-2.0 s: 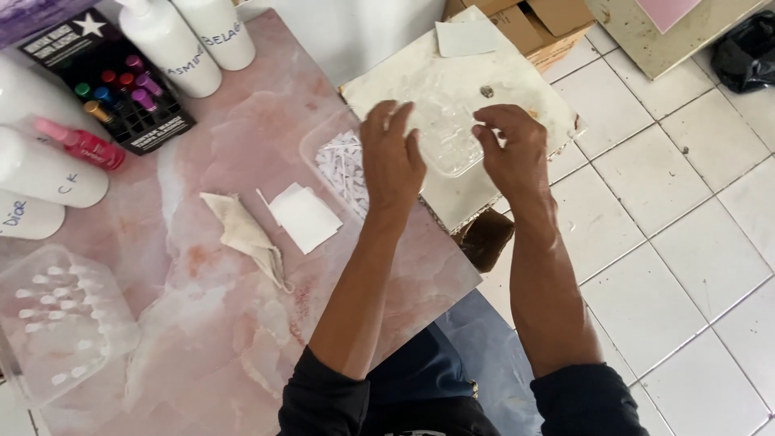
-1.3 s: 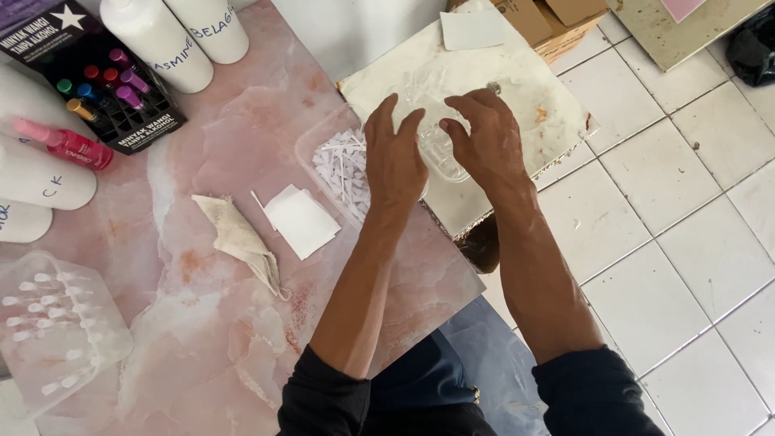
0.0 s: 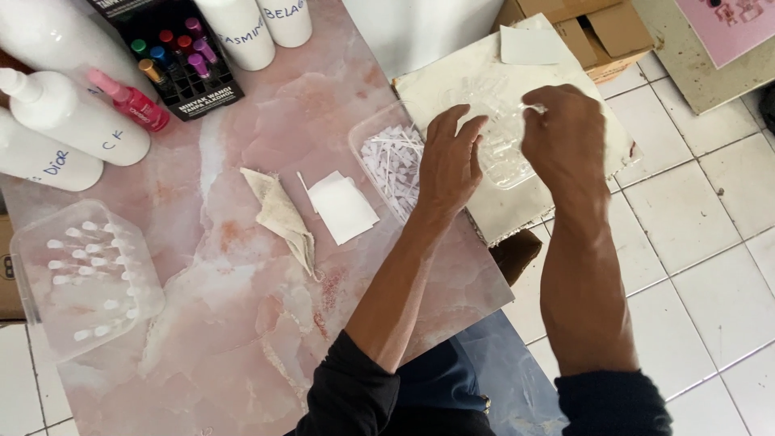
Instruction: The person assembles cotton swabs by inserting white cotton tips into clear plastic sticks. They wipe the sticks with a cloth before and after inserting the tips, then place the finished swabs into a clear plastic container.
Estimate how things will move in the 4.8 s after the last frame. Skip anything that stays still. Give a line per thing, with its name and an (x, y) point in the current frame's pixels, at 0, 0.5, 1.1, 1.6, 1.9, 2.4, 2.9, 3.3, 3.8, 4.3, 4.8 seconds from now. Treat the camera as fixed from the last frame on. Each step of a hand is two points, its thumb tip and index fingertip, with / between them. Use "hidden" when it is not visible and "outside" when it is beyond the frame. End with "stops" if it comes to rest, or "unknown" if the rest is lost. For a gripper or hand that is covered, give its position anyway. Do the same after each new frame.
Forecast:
small clear vial: (529, 108) (359, 154) (201, 239) (213, 234) hidden hidden hidden (216, 237) hidden hidden hidden
cream wiping cloth: (281, 216) (281, 216) (271, 219) (274, 224) (231, 229) (245, 261) (252, 259) (274, 259) (250, 258) (272, 252) (268, 251)
left hand: (476, 139)/(484, 119) (362, 160)/(345, 141) (202, 240)/(196, 228) (212, 237)/(212, 222) (226, 233)/(229, 219) (227, 240)/(232, 230) (215, 237)/(234, 234) (206, 236)/(213, 227) (209, 235)/(215, 224) (235, 240)/(234, 233) (249, 241)/(238, 227)
right hand: (534, 113)/(526, 99) (366, 173)/(367, 160) (270, 223)/(269, 224) (274, 217)/(273, 219) (227, 221)/(217, 238) (223, 239)/(227, 226) (229, 248)/(226, 217) (243, 246)/(239, 227) (232, 242)/(212, 241) (244, 222)/(237, 225) (244, 225)/(234, 229)

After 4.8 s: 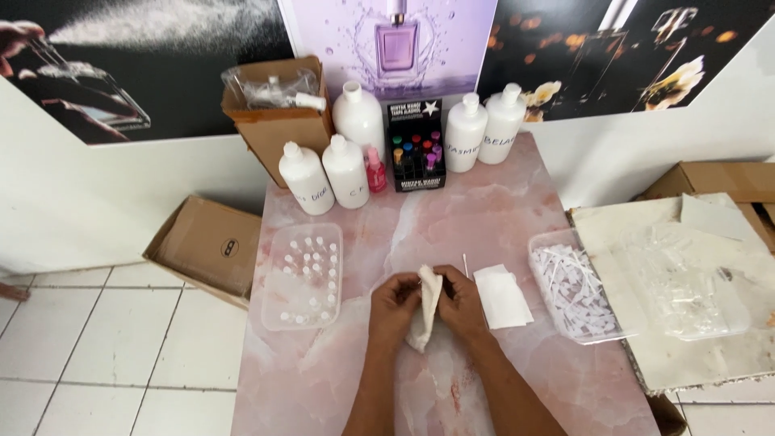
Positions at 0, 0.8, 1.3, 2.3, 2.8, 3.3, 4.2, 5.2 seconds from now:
left hand: (426, 291)/(422, 278) (420, 286)/(414, 270) (430, 293)/(422, 276) (422, 289)/(420, 284) (426, 292)/(412, 273) (436, 302)/(414, 275) (414, 282)/(407, 270) (423, 288)/(417, 272)
right hand: (433, 278)/(424, 278) (421, 282)/(416, 278) (421, 292)/(419, 281) (417, 286)/(417, 275) (420, 285)/(420, 279) (426, 284)/(427, 287) (416, 295)/(422, 291) (432, 274)/(430, 274)

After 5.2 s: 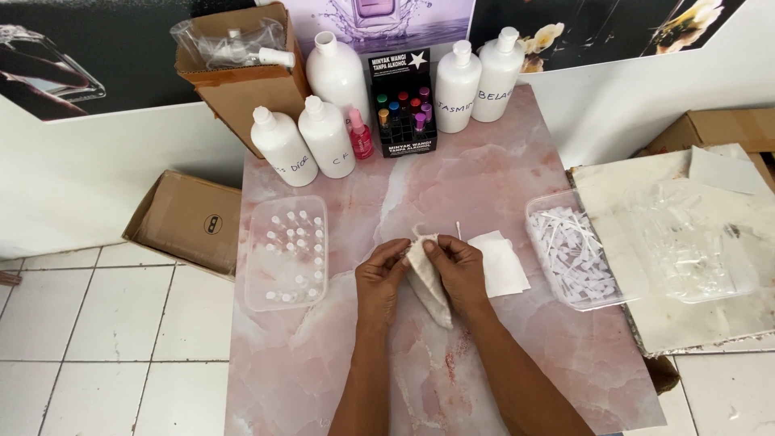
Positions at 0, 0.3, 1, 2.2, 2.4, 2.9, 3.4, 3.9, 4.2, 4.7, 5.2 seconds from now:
cream wiping cloth: (426, 281) (422, 281) (423, 279) (421, 276) (425, 279) (425, 275) (415, 266) (418, 265) (433, 261) (388, 258) (408, 277)
left hand: (415, 256)/(408, 240) (405, 254)/(400, 247) (407, 257)/(395, 237) (419, 263)/(414, 255) (416, 260)/(411, 252) (409, 259)/(411, 247) (407, 253)/(410, 247) (404, 250)/(404, 239) (409, 249)/(407, 239) (399, 250)/(395, 237) (411, 255)/(417, 251)
right hand: (425, 242)/(423, 242) (409, 259)/(407, 244) (413, 250)/(409, 251) (420, 249)/(419, 248) (418, 244)/(415, 246) (419, 248)/(432, 239) (413, 254)/(409, 241) (403, 267)/(403, 244) (447, 236)/(440, 231) (410, 267)/(392, 251) (416, 258)/(416, 249)

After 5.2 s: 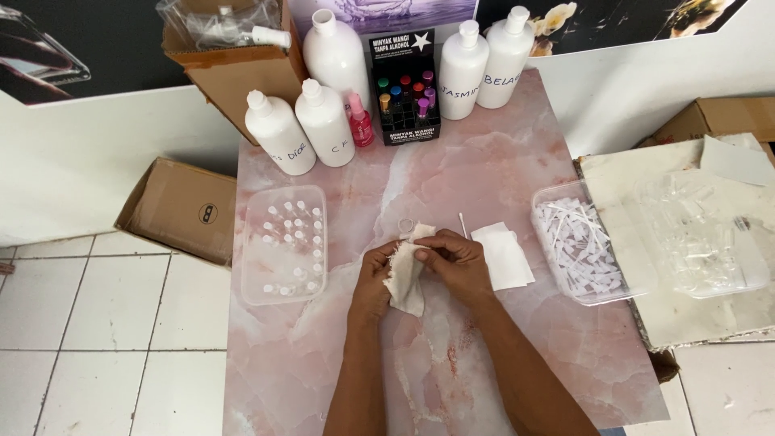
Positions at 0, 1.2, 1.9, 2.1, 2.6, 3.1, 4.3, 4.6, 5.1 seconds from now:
cream wiping cloth: (407, 270) (412, 246) (408, 247) (419, 254) (406, 254) (420, 250) (414, 268) (412, 265) (414, 261)
left hand: (410, 248)/(417, 243) (430, 258)/(424, 237) (400, 245)/(407, 234) (403, 247)/(413, 257) (395, 246)/(400, 271) (412, 243)/(415, 238) (396, 234)/(402, 258) (396, 241)/(400, 235) (387, 238)/(396, 237)
right hand: (416, 251)/(416, 242) (419, 241)/(420, 238) (419, 248)/(414, 230) (424, 247)/(414, 238) (406, 251)/(396, 242) (429, 238)/(414, 239) (407, 255)/(398, 244) (411, 242)/(402, 232) (419, 245)/(411, 234)

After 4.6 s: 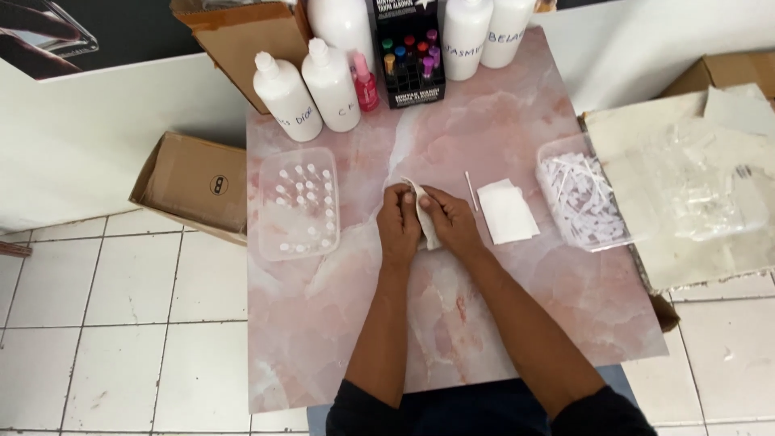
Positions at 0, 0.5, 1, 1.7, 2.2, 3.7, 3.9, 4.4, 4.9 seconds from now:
cream wiping cloth: (423, 217) (425, 213) (430, 210) (426, 207) (432, 219) (424, 208) (423, 209) (417, 193) (422, 202)
left hand: (407, 194)/(411, 189) (398, 191)/(406, 191) (411, 192)/(412, 188) (407, 192)/(416, 190) (418, 197)/(419, 197) (417, 196)/(411, 182) (423, 195)/(411, 177) (430, 187)/(418, 180) (433, 193)/(426, 179)
right hand: (422, 194)/(412, 185) (429, 196)/(421, 186) (435, 189)/(428, 185) (425, 207)/(424, 190) (438, 197)/(435, 189) (423, 186)/(415, 178) (424, 185)/(415, 181) (420, 189)/(416, 174) (432, 178)/(412, 186)

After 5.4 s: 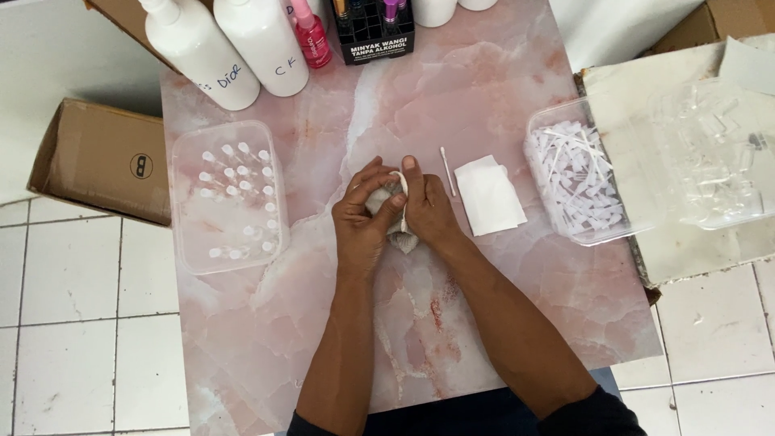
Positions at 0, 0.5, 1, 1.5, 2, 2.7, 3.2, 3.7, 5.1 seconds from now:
small clear vial: (392, 189) (372, 195) (371, 180) (375, 182) (378, 183) (370, 184) (352, 178) (381, 183) (348, 180)
cream wiping cloth: (396, 213) (398, 224) (381, 212) (374, 205) (399, 226) (394, 218) (395, 244) stops
white cotton swab: (448, 171) (448, 171) (448, 171) (448, 171) (448, 171) (448, 171) (448, 171) (420, 176) (369, 189)
left hand: (408, 194)/(400, 178) (376, 196)/(374, 181) (385, 187)/(373, 172) (353, 178)/(346, 172) (386, 190)/(381, 165) (384, 191)/(370, 174) (363, 183)/(347, 166) (389, 192)/(374, 167) (359, 183)/(342, 170)
right hand: (400, 161)/(400, 191) (387, 159)/(370, 193) (384, 175)/(368, 166) (359, 203)/(361, 173) (386, 182)/(375, 180) (384, 182)/(380, 175) (388, 195)/(389, 200) (431, 177)/(429, 168) (384, 186)/(383, 185)

